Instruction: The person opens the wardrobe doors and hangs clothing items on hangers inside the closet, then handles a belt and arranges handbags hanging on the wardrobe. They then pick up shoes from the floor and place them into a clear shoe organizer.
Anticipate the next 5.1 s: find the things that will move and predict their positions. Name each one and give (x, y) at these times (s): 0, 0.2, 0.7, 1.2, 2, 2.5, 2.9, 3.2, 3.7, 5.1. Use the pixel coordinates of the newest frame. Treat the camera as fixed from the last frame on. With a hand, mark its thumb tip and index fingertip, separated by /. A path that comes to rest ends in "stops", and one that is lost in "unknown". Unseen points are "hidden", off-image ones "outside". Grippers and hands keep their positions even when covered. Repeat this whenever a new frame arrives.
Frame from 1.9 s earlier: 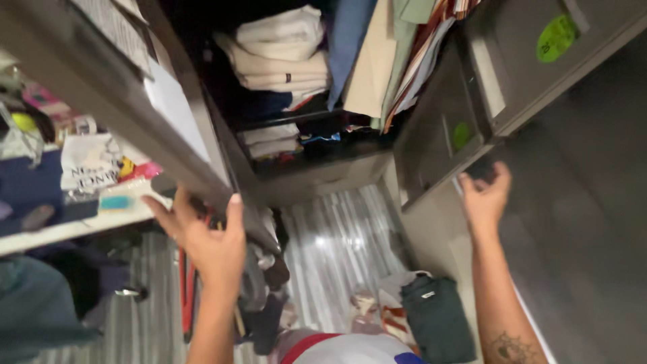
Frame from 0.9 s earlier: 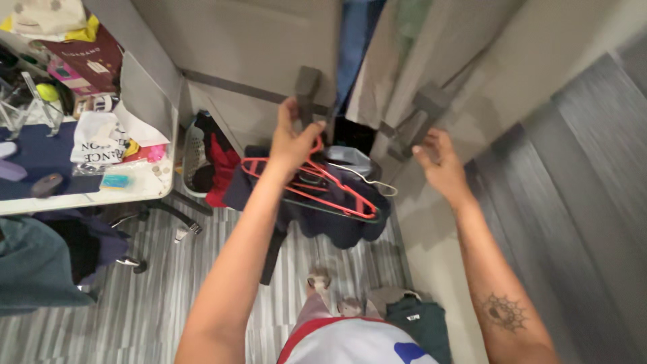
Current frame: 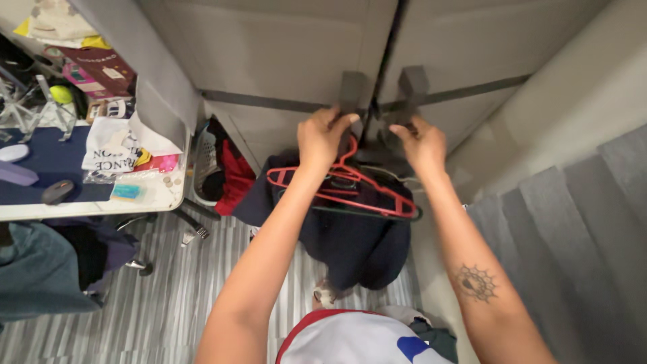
left grey wardrobe door: (283, 81) (275, 80) (280, 81) outside stops
right grey wardrobe door: (470, 71) (461, 68) (463, 74) (53, 347) stops
black belt: (188, 221) (188, 221) (188, 221) (188, 221) (188, 221) (188, 221) (188, 221) (188, 221) (189, 216) (206, 349)
left hand: (355, 115)/(339, 111) (354, 110)/(335, 115) (375, 95)/(358, 100) (319, 213)/(296, 189) (201, 338)/(179, 330) (133, 349)/(111, 346) (136, 320)/(121, 317) (151, 287)/(136, 283) (133, 281)/(127, 277) (172, 362)/(181, 344)
right hand: (391, 127)/(404, 123) (380, 127)/(398, 127) (398, 114)/(415, 112) (381, 175)/(392, 163) (259, 323)/(259, 312) (202, 348)/(204, 340) (201, 310)/(205, 300) (200, 270)/(203, 257) (196, 235)/(201, 230) (223, 322)/(228, 313)

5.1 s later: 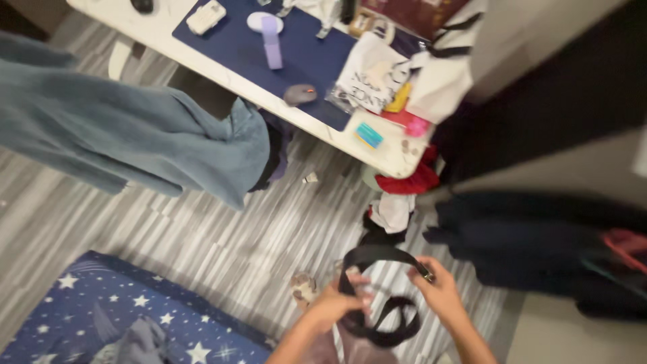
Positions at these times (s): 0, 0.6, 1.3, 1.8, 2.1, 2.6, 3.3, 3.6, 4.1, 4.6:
black belt: (382, 293) (393, 301) (418, 292) (398, 262) (410, 280) (426, 312) (453, 313) (465, 326) (479, 331) outside
left hand: (365, 300)/(366, 280) (381, 316)/(382, 275) (382, 278)/(375, 267) (386, 257)/(384, 256) (405, 274)/(387, 263) (437, 310)/(417, 246) (385, 297)/(388, 252) (395, 286)/(400, 271) (385, 256)/(380, 250) (378, 238)/(379, 226)
right hand: (410, 273)/(411, 264) (407, 300)/(415, 267) (512, 304)/(523, 274) (442, 355)/(468, 279) (405, 333)/(418, 301) (440, 295)/(432, 299) (527, 320)/(526, 348) outside outside outside

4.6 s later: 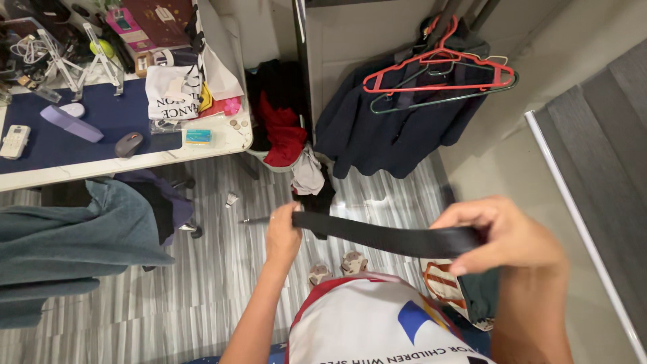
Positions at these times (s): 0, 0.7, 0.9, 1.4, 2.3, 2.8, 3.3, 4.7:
black belt: (384, 239) (476, 248) (525, 248) (546, 190) (591, 150) (596, 65) (570, 71) (483, 133)
left hand: (297, 213)/(293, 205) (367, 265)/(365, 255) (417, 273)/(397, 228) (486, 184)/(492, 173) (542, 156)/(537, 124) (451, 116)/(438, 97) (443, 118)/(435, 96) (436, 131)/(428, 128)
right hand: (456, 270)/(435, 237) (566, 196)/(536, 182) (583, 195)/(548, 181) (597, 212)/(548, 196) (616, 150)/(593, 139) (624, 71)/(610, 62) (580, 91)/(584, 71) (477, 156)/(476, 133)

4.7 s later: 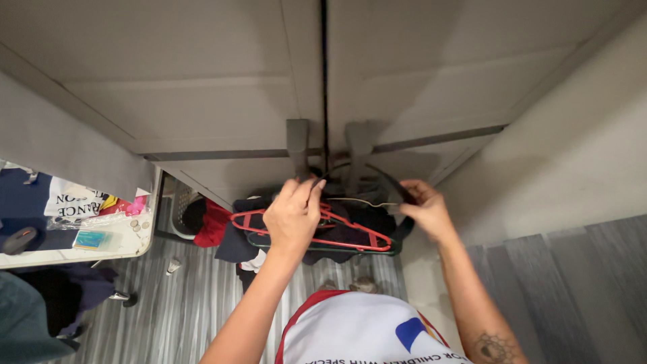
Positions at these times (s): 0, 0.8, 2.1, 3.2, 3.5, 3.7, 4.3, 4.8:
black belt: (394, 187) (442, 183) (396, 218) (428, 212) (430, 204) (433, 185) stops
bunch of red and green hangers: (315, 229) (315, 229) (315, 229) (315, 229) (315, 229) (315, 229) (395, 198) (398, 212)
left hand: (319, 184)/(314, 181) (309, 214)/(302, 216) (318, 180)/(309, 181) (464, 270)/(459, 260) (482, 274)/(465, 264) (459, 285)/(448, 277) (380, 221)/(380, 229) (386, 219)/(379, 217)
right hand: (399, 207)/(402, 185) (460, 223)/(460, 228) (399, 233)/(411, 221) (437, 238)/(445, 219) (461, 219)/(457, 207) (454, 217)/(449, 208) (427, 216)/(430, 212) (429, 220)/(424, 217)

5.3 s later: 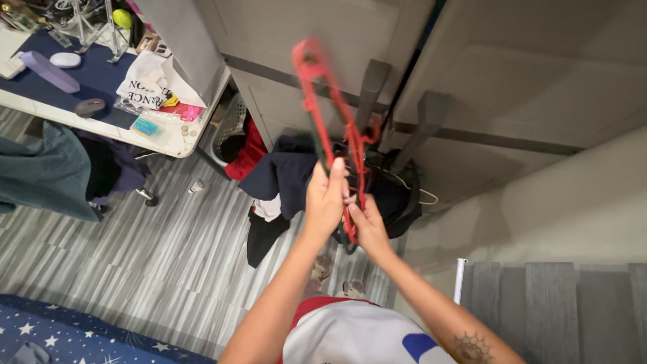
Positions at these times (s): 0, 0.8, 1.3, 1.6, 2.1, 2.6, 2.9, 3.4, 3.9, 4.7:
bunch of red and green hangers: (336, 147) (191, 252) (145, 194) (89, 166) (100, 103) (115, 92) (75, 53) stops
navy polo shirt on red hanger: (298, 182) (298, 182) (298, 182) (298, 182) (298, 182) (298, 182) (298, 182) (298, 154) (282, 164) (237, 162)
left hand: (339, 160)/(346, 169) (200, 243)/(216, 255) (228, 241)/(226, 239) (194, 222)/(191, 222) (188, 166)/(188, 165) (194, 160)/(196, 159) (178, 159)/(177, 155) (288, 156)/(286, 144) (275, 150)/(275, 146) (205, 174)/(207, 166)
right hand: (351, 203)/(349, 199) (276, 278)/(276, 277) (234, 236)/(235, 238) (197, 218)/(202, 217) (194, 159)/(198, 161) (208, 159)/(215, 154) (255, 177)/(254, 175) (340, 153)/(349, 144) (331, 150)/(335, 148) (281, 181)/(290, 168)

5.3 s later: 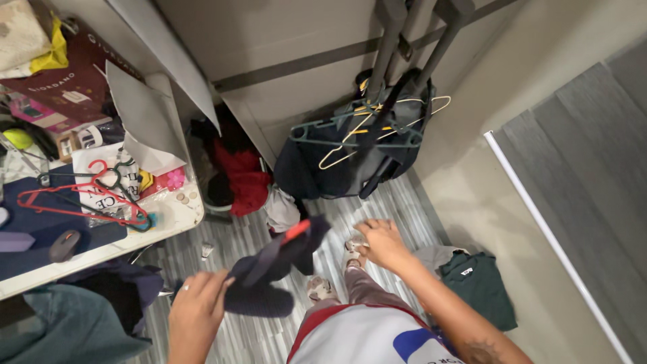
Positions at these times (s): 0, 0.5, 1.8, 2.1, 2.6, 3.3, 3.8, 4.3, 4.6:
left grey wardrobe door: (288, 56) (288, 56) (303, 71) (283, 59) (267, 34) (198, 73) (149, 59) outside outside
navy polo shirt on red hanger: (268, 268) (330, 257) (478, 249) (465, 224) (454, 156) (435, 127) (459, 129) (438, 141) (436, 131)
left hand: (229, 283)/(226, 273) (282, 249)/(279, 240) (336, 171)/(317, 163) (321, 181)/(305, 168) (305, 202)/(293, 194) (232, 182)/(226, 175) (189, 175)/(171, 168) (368, 73)/(343, 43) outside
right hand: (357, 251)/(353, 225) (389, 247)/(388, 244) (600, 266)/(583, 254) (550, 215)/(546, 205) (563, 85)/(575, 75) (494, 39)/(507, 26) (550, 76)/(565, 77) (542, 100)/(556, 91) (559, 61)/(572, 52)

